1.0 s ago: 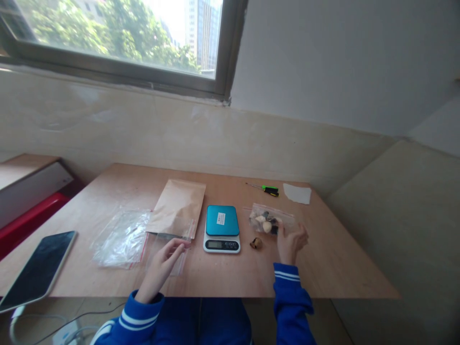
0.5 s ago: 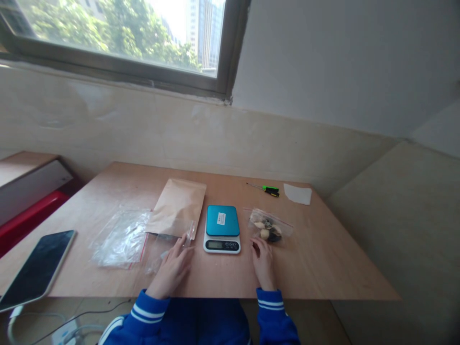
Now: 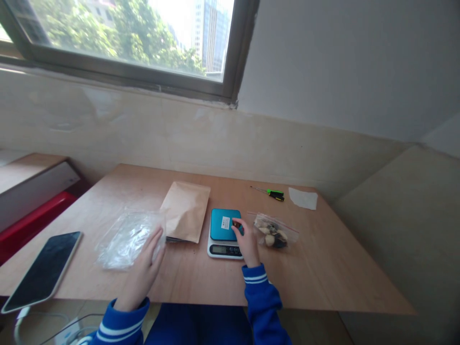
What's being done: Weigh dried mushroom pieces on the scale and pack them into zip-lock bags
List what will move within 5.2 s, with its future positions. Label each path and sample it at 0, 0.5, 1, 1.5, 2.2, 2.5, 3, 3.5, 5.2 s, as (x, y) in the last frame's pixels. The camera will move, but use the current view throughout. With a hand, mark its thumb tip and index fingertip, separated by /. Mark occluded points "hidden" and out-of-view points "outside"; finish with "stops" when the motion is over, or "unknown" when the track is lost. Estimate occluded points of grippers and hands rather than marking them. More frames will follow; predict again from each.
brown kraft paper pouch: (185, 212) (185, 212) (185, 212) (188, 213) (191, 224) (191, 225) (189, 222) (186, 225) (188, 228)
clear zip-lock bag: (147, 236) (133, 227) (126, 241) stops
bunch of tan dried mushroom pieces: hidden hidden hidden hidden hidden hidden (183, 272) (221, 221) (222, 223)
left hand: (163, 247)/(164, 230) (130, 240)/(128, 216) (161, 244)/(173, 226) (182, 232)/(188, 226) (188, 245)/(195, 235) (188, 245)/(195, 236) (184, 238)/(188, 230) (176, 237)/(178, 232) (182, 249)/(188, 238)
right hand: (235, 226)/(232, 221) (243, 239)/(238, 233) (248, 242)/(244, 237) (201, 259)/(186, 248) (183, 246)/(185, 237) (181, 258)/(183, 245) (179, 288)/(180, 264) (219, 223)/(219, 219) unknown

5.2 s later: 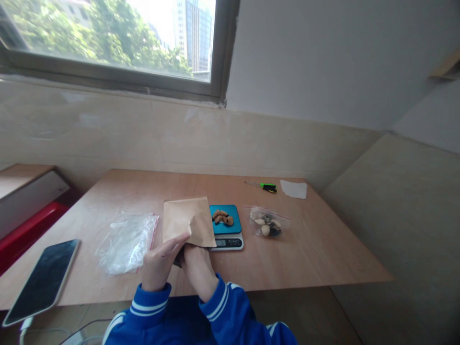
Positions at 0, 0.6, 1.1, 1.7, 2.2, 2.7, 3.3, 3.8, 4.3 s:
pair of brown dried mushroom caps: hidden hidden hidden (184, 255) (234, 228) (233, 212) (234, 215) stops

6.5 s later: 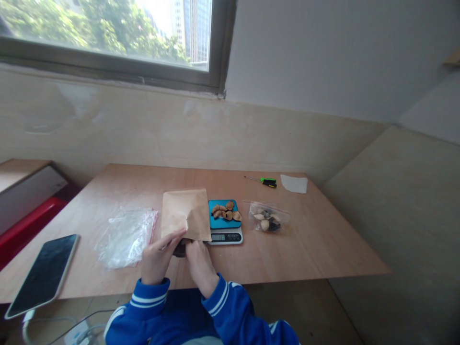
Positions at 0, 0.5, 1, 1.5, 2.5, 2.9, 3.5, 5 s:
brown kraft paper pouch: (185, 215) (186, 214) (186, 209) (186, 209) (184, 205) (184, 208) stops
left hand: (181, 237)/(184, 232) (181, 235)/(184, 229) (181, 223)/(183, 220) (181, 220)/(184, 219) (178, 212)/(180, 212) (179, 217)/(183, 216) (177, 218)/(181, 216) (179, 222)/(182, 220)
right hand: (188, 244)/(179, 238) (184, 242)/(182, 231) (183, 235)/(182, 223) (183, 239)/(176, 228) (172, 222)/(175, 223) (172, 226)/(174, 216) (167, 226)/(166, 218) (179, 237)/(170, 233)

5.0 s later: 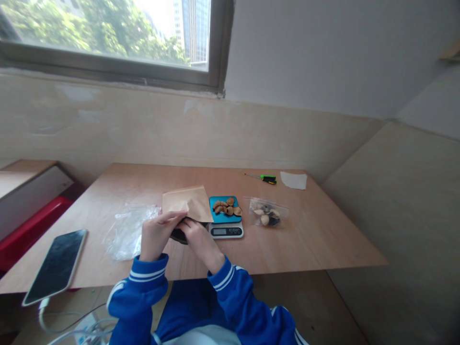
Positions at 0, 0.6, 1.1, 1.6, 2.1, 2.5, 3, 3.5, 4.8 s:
clear zip-lock bag: (129, 232) (129, 232) (129, 232) (129, 232) (129, 232) (129, 232) (134, 231) (150, 211) (197, 227)
dark dried mushroom piece: hidden (184, 232) (198, 229) (220, 215) stops
left hand: (183, 216)/(185, 215) (184, 216)/(186, 215) (179, 216)/(182, 214) (173, 220)/(176, 216) (174, 223)/(177, 219) (159, 227)/(161, 219) (150, 232)/(148, 230) (160, 216)/(156, 217) (194, 218)/(192, 218)
right hand: (182, 231)/(173, 228) (187, 229)/(179, 228) (199, 222)/(200, 221) (218, 213)/(215, 212) (240, 212)/(234, 211) (254, 221)/(247, 220) (252, 223)/(245, 222) (208, 227)/(205, 221) (229, 215)/(228, 207)

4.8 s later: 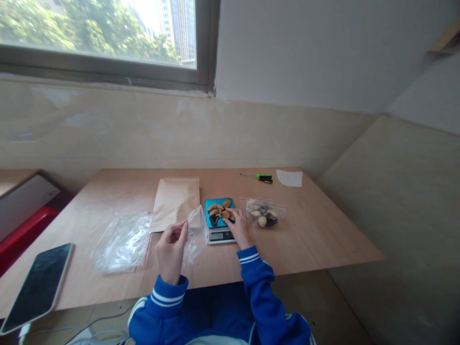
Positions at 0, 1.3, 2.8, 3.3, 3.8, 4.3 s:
bunch of tan dried mushroom pieces: (215, 210) (215, 213) (200, 221) (192, 241) stops
left hand: (188, 225)/(186, 224) (182, 225)/(182, 229) stops
right hand: (225, 217)/(225, 210) (211, 215)/(206, 209) (204, 213)/(206, 213) (207, 212)/(204, 211) (217, 222)/(212, 214) (215, 214)/(212, 211)

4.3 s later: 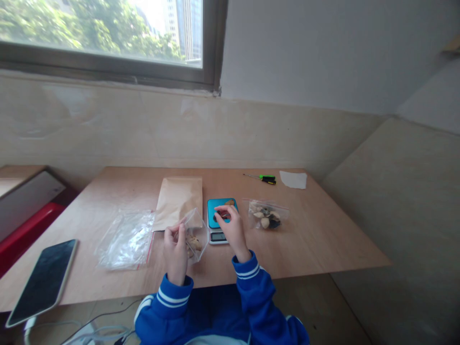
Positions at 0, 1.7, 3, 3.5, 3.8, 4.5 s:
clear zip-lock bag: (193, 238) (190, 240) (216, 239) (216, 237) (215, 239) (208, 240)
pair of brown dried mushroom caps: (229, 203) (199, 234) hidden hidden hidden hidden
left hand: (184, 224)/(184, 228) (174, 225)/(174, 230) (188, 229)/(188, 232) (188, 229)/(188, 232) (186, 230)/(186, 232) (199, 236)/(199, 234)
right hand: (217, 214)/(215, 211) (206, 250)/(210, 222) (245, 225)/(239, 227) (251, 227)/(240, 230) (248, 226)/(239, 229) (210, 232)/(210, 236)

